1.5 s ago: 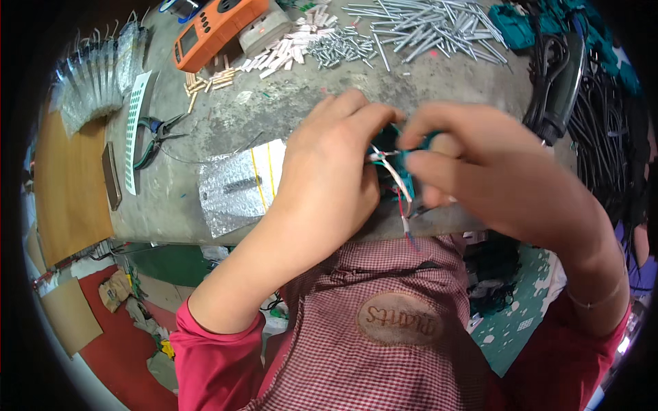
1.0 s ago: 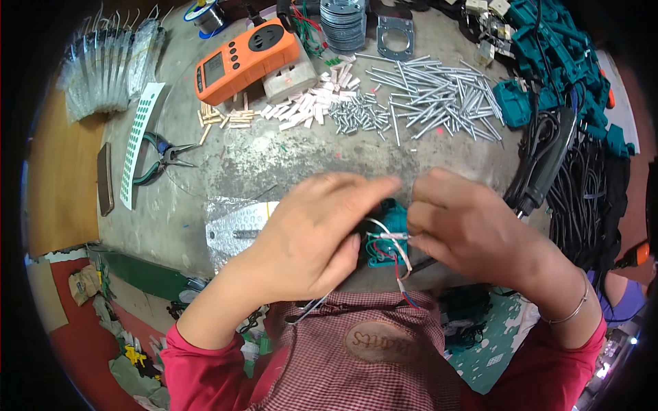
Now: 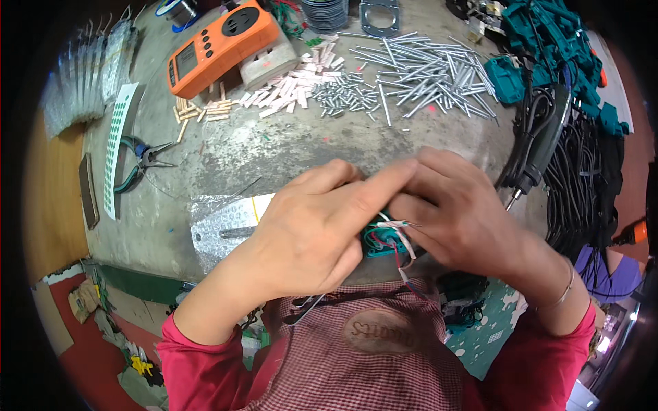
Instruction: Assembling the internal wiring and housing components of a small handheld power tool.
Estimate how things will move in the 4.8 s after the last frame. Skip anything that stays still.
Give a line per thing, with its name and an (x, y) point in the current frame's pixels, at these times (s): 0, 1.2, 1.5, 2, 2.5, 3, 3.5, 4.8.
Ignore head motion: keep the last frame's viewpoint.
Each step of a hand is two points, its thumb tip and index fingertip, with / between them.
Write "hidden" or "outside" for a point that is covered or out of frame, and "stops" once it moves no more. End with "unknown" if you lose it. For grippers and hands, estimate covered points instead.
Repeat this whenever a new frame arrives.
teal tool housing with metal heating plate: (331, 226) (341, 227) (330, 223) (330, 220) (335, 217) (342, 218) (341, 217) (347, 219)
small metal thermostat switch: hidden (418, 188) (413, 207) (393, 216) (402, 224) (403, 230) (403, 233) (389, 246)
left hand: (345, 234)/(406, 170) (344, 229)/(400, 147) (341, 222)/(401, 147) (346, 223)/(398, 149) (336, 214)/(393, 151) (391, 266)/(386, 197) (388, 257)/(391, 191) (372, 278)/(373, 221)
right hand: (403, 224)/(402, 207) (402, 210)/(394, 169) (429, 223)/(423, 190) (399, 236)/(411, 217) (404, 250)/(416, 209) (421, 248)/(434, 242) (417, 219)/(428, 212) (407, 247)/(412, 237)

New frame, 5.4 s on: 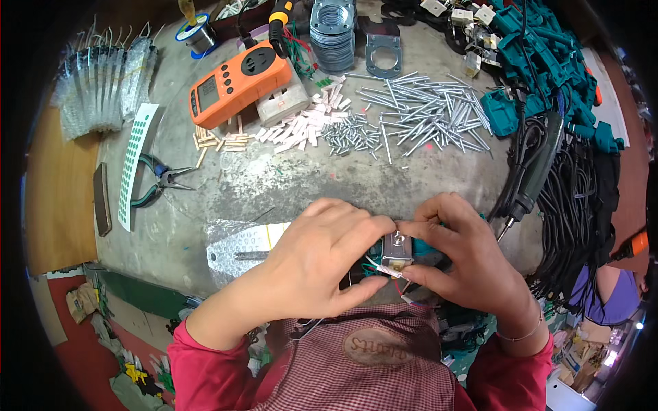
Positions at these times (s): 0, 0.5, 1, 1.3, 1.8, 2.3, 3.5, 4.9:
teal tool housing with metal heating plate: (344, 252) (338, 250) (348, 241) (347, 241) (344, 212) (335, 197) stops
small metal thermostat switch: (397, 249) (391, 247) (404, 256) (390, 249) (392, 218) stops
black and orange soldering iron: (281, 12) (281, 12) (281, 12) (281, 12) (287, 8) (554, 30) (511, 244) (509, 247)
thin strand of solder wire: hidden hidden hidden hidden hidden (214, 151) (252, 235) (174, 223)
left hand: (378, 286)/(390, 229) (362, 270)/(388, 221) (386, 272)/(391, 252) (379, 275)/(373, 246) (345, 280)/(353, 254) (263, 166)/(252, 164) (366, 260)/(375, 254) (291, 231)/(289, 226)
right hand: (411, 272)/(404, 228) (404, 268)/(403, 230) (417, 272)/(426, 261) (447, 224)/(454, 209) (320, 34)/outside (552, 28)/(540, 16) (544, 242)/(522, 218) (542, 247)/(522, 225)

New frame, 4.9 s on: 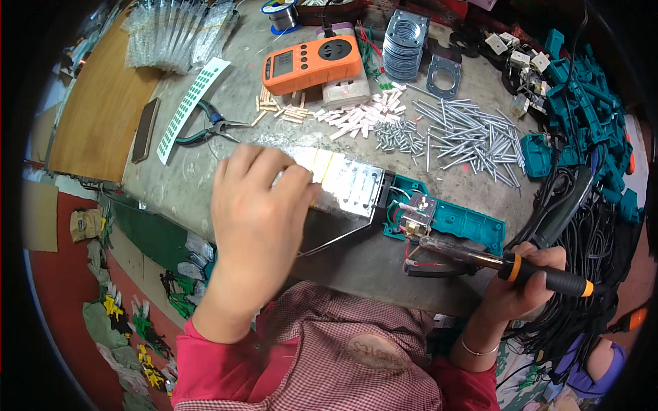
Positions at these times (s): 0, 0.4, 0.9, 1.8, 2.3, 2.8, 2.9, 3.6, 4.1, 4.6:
black and orange soldering iron: (517, 267) (519, 265) (518, 265) (525, 258) (532, 262) (532, 262) (532, 263) (536, 261) (529, 259) (526, 258)
thin strand of solder wire: (216, 159) (232, 205) stops
left hand: (320, 202)/(321, 193) (407, 216)/(423, 197) (387, 249)/(412, 229) (396, 250)/(412, 220) (394, 251)/(418, 223) (394, 249)/(418, 223) (392, 249)/(418, 222) (388, 248)/(415, 222) (389, 250)/(416, 216) (347, 253)/(367, 222)
right hand: (547, 276)/(532, 257) (548, 271)/(532, 252) (548, 274)/(531, 255) (555, 260)/(534, 248) (562, 262)/(540, 257) (560, 262)/(540, 256) (559, 262)/(540, 256) (566, 263)/(541, 253) (556, 267)/(536, 250) (553, 265)/(534, 250)

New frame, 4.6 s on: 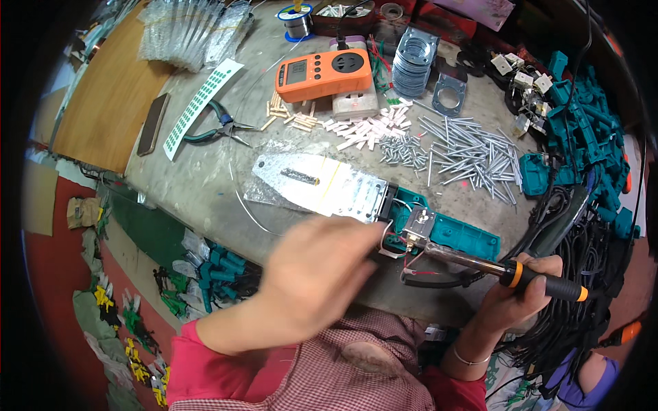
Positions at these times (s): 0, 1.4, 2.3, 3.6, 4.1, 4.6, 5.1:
black and orange soldering iron: (519, 274) (520, 277) (519, 275) (520, 280) (529, 279) (526, 55) (379, 26)
thin strand of solder wire: (243, 203) (305, 166) (220, 193) stops
left hand: (351, 258)/(373, 229) (393, 243)/(417, 217) (394, 284)/(403, 274) (387, 258)/(403, 257) (387, 260)/(403, 257) (391, 267)/(403, 259) (393, 269)/(406, 258)
right hand: (546, 282)/(528, 268) (546, 285)/(529, 268) (547, 284)/(529, 267) (552, 290)/(532, 269) (563, 285)/(540, 269) (518, 49)/(513, 44) (465, 81)/(451, 52)

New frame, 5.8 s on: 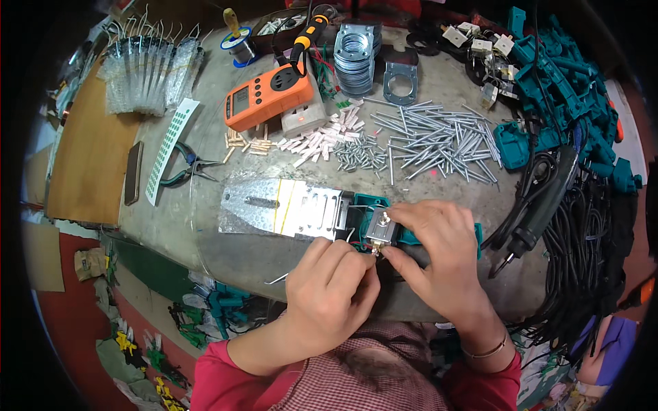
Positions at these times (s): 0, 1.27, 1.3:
left hand: (361, 267)/(366, 262) (376, 266)/(376, 261) (374, 265)/(376, 260)

